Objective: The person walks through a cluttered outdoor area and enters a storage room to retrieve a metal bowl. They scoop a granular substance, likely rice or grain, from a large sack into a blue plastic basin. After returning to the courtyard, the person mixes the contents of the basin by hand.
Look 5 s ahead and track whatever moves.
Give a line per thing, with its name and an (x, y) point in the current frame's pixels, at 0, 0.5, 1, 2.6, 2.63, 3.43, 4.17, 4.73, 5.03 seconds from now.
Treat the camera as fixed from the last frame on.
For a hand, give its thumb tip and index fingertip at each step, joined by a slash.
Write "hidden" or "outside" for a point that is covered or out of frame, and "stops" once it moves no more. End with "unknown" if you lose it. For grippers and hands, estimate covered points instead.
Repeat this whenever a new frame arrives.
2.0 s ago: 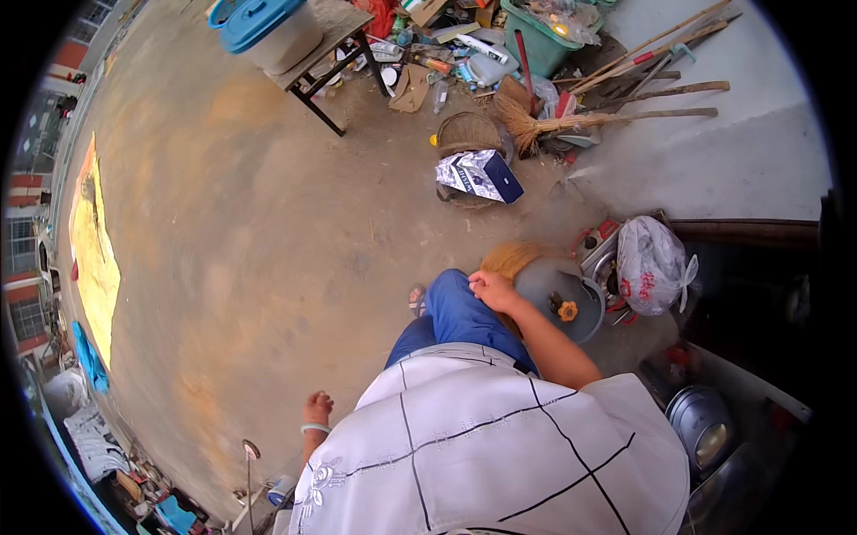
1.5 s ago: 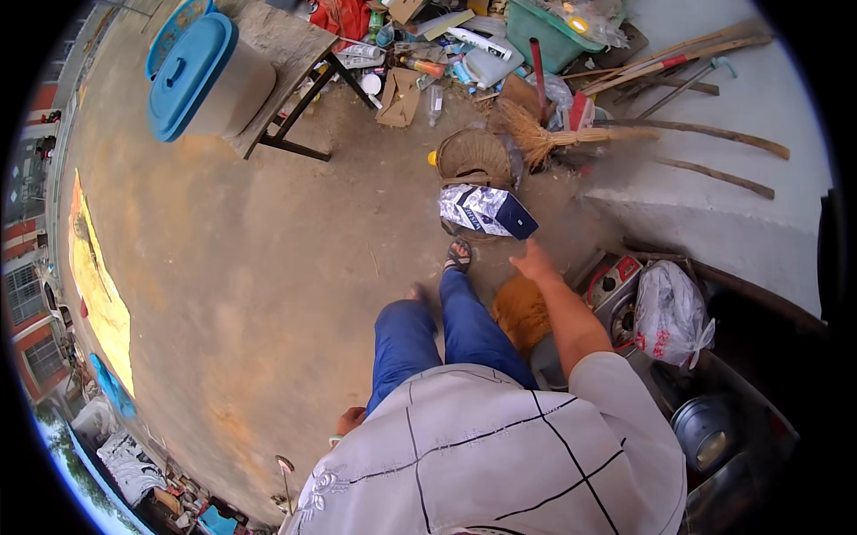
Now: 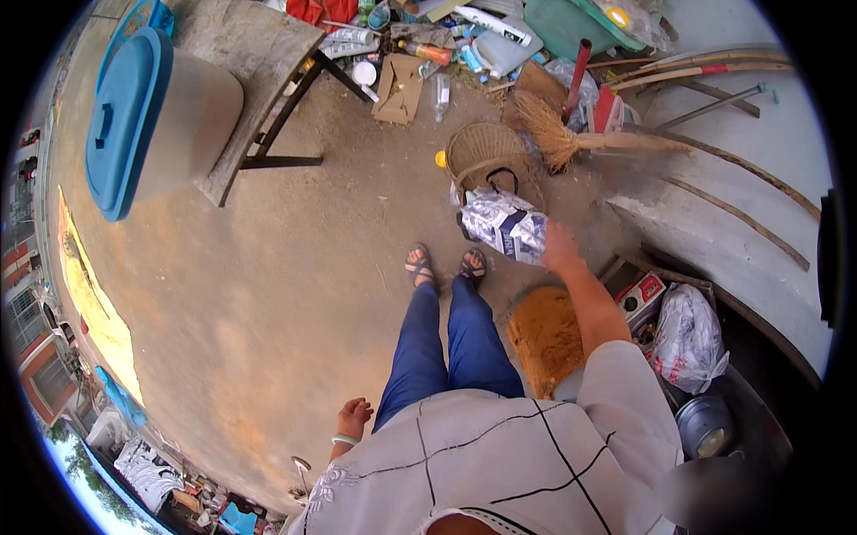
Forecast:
purple and white floral tote bag: (505, 225) (511, 226) (524, 215) (505, 230) (501, 223) (504, 223) (468, 247) (470, 282) (461, 276)
left hand: (361, 403)/(364, 400) (364, 405)/(366, 403) (372, 372)/(373, 369) (400, 319)/(398, 317) (408, 302)/(406, 301) (455, 232)/(447, 225) (400, 240)/(423, 233) (412, 286)/(423, 253) (390, 294)/(402, 278)
right hand: (548, 253)/(550, 227) (560, 257)/(557, 239) (572, 253)/(572, 236) (549, 231)/(548, 225) (548, 229)/(547, 223) (552, 227)/(548, 219) (550, 291)/(543, 271) (530, 314)/(542, 277) (512, 323)/(535, 278)

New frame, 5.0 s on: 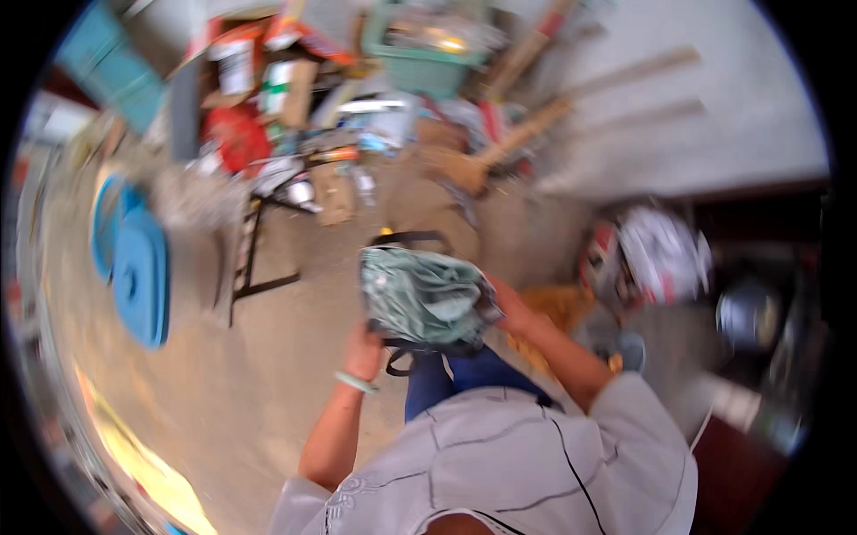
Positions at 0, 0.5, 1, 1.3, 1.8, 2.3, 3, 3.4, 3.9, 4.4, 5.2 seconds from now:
purple and white floral tote bag: (426, 301) (404, 296) (469, 266) (522, 246) (558, 244) stops
wicker basket with handle: (431, 218) (431, 218) (431, 218) (431, 218) (431, 218) (431, 218) (431, 218) (432, 237) (433, 263) (411, 277) (354, 338)
left hand: (376, 333)/(381, 320) (353, 313)/(359, 292) (459, 264)/(455, 239) (481, 263)/(475, 249) (399, 322)/(392, 317) (410, 343)/(405, 341) (397, 425)/(397, 425) (406, 423)/(408, 424) (396, 412)/(399, 412) (370, 392)/(370, 393) (345, 395)/(343, 394)
right hand: (480, 317)/(479, 276) (466, 346)/(479, 294) (517, 309)/(515, 296) (542, 291)/(540, 281) (573, 265)/(570, 270) (524, 281)/(520, 280) (451, 221)/(449, 204) (446, 259)/(447, 251) (424, 265)/(431, 256) (410, 256)/(418, 261) (355, 285)/(364, 290)

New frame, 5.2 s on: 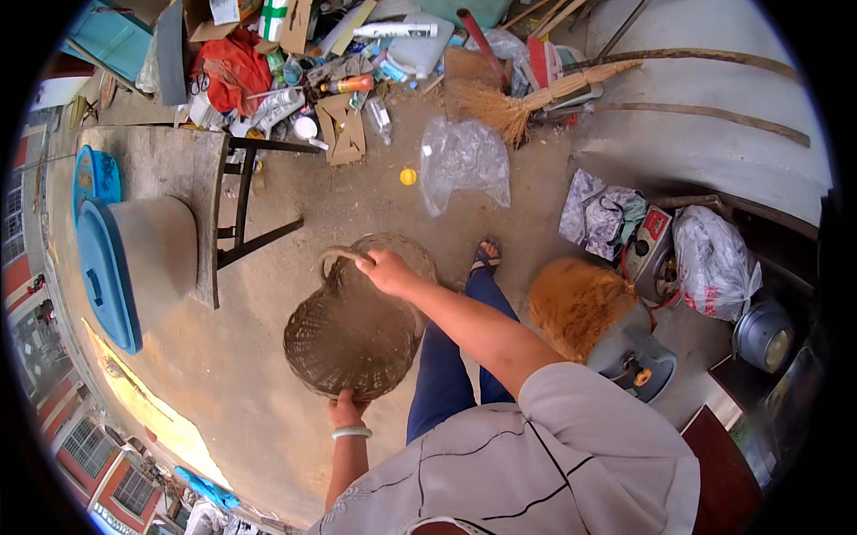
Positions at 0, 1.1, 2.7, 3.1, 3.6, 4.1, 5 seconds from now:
purple and white floral tote bag: (600, 214) (600, 214) (600, 214) (600, 214) (600, 214) (583, 210) (552, 204)
wicker basket with handle: (359, 318) (368, 306) (444, 275) (460, 271) (445, 247) (441, 244) (468, 224)
clear plastic bag: (465, 162) (465, 162) (483, 255) (499, 259) (471, 233) (461, 233) (448, 221)
left hand: (348, 385)/(347, 380) (362, 371)/(364, 366) (385, 350)/(386, 335) (401, 338)/(403, 326) (398, 315)/(397, 302) (394, 314)/(392, 303) (420, 274)/(424, 263)
right hand: (359, 261)/(371, 264) (483, 184)/(489, 183) (434, 307)/(425, 309) (499, 269)/(489, 259) (601, 239)/(619, 249) (591, 224)/(594, 234) (587, 245)/(582, 249)

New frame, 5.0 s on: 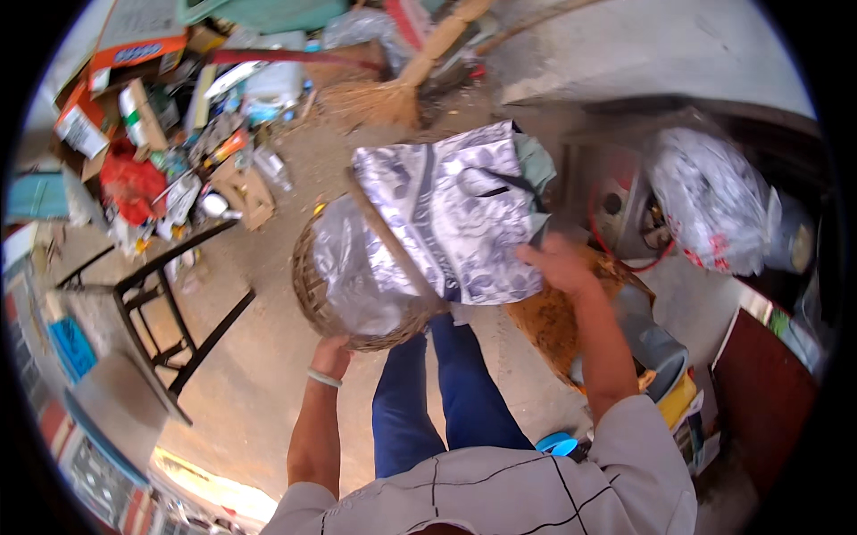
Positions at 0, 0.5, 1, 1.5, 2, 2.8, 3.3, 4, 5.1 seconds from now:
purple and white floral tote bag: (455, 214) (543, 161) (557, 161) (546, 161) (535, 177) stops
wicker basket with handle: (375, 265) (480, 202) (503, 187) (484, 203) stops
clear plastic bag: (355, 267) (466, 208) (490, 198) (473, 207) stops
left hand: (345, 335)/(348, 320) (446, 269)/(450, 261) (483, 243)/(460, 247) (446, 281)/(444, 284) (360, 404)/(369, 418) (374, 460)/(371, 451) (412, 457)/(412, 449) (406, 479)/(406, 475) (357, 477)/(363, 475)
right hand: (521, 251)/(518, 255) (596, 198)/(601, 197) (598, 191)/(616, 179) (567, 195)/(588, 177) (514, 296)/(515, 289) (464, 297)/(466, 285) (269, 322)/(272, 308) (170, 460)/(177, 461) (95, 352)/(98, 345)

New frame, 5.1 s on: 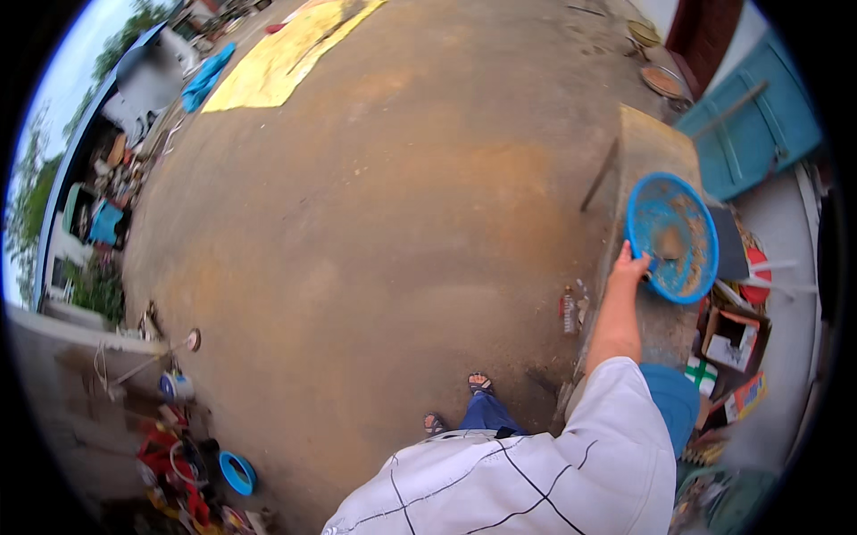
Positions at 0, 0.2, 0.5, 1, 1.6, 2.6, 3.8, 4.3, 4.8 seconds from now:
dirty blue plastic basin: (671, 237) (677, 243) (563, 218) (326, 373) (292, 428) (231, 478) (184, 513) (166, 495) (149, 488)
metal spatula with dark handle: (660, 254) (668, 261) (567, 235) (344, 380) (303, 420) (235, 471) (185, 511) (168, 497) (151, 493)
left hand: (372, 464)/(371, 466) (387, 481)/(386, 483) (369, 478)/(369, 482) (384, 529)/(386, 533) (524, 499)/(509, 504) outside outside outside outside
right hand: (646, 249)/(641, 244) (644, 256)/(639, 247) (541, 269)/(539, 266) (370, 397)/(371, 393) (346, 406)/(348, 406) (259, 457)/(261, 456) (196, 508)/(197, 506) (178, 499)/(179, 497) (161, 499)/(164, 496)

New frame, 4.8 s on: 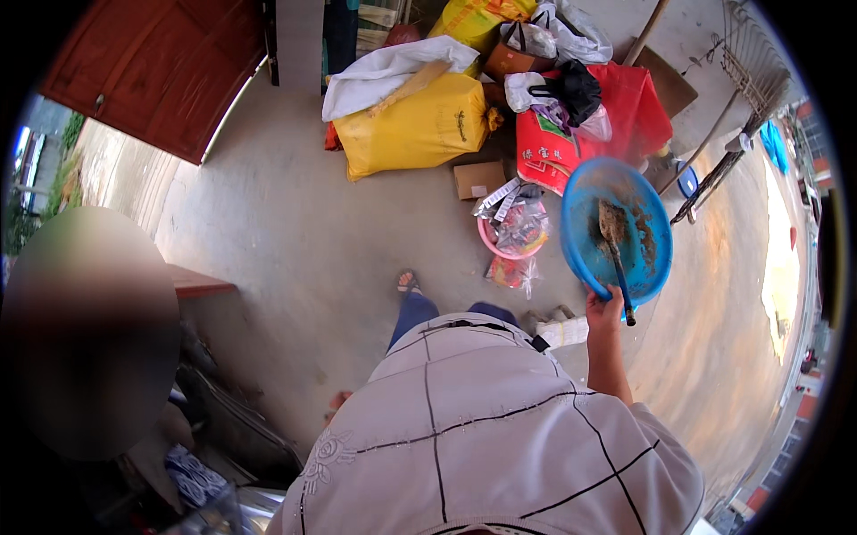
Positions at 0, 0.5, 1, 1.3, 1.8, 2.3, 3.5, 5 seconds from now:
dirty blue plastic basin: (616, 234) (540, 186) (364, 75) (346, 50) (324, 62) (329, 59) (340, 63) (363, 74)
metal spatula with dark handle: (616, 251) (548, 205) (386, 87) (362, 62) (334, 78) (302, 77) (320, 84) (351, 90)
small brown cardboard box: (479, 179) (479, 179) (479, 179) (479, 179) (479, 179) (479, 179) (485, 158) (478, 164)
left hand: (349, 393)/(349, 397) (338, 211)/(342, 210) (330, 128)/(349, 134) (322, 110)/(325, 107) (297, 92)/(306, 94) (309, 83)/(309, 93) (320, 84)/(320, 86) (340, 88)/(342, 92)
right hand: (607, 281)/(604, 277) (546, 243)/(546, 242) (393, 106)/(390, 113) (372, 66)/(371, 70) (431, 144)/(428, 148) (452, 195)/(454, 206) (474, 178)/(474, 182) (468, 185)/(475, 190)

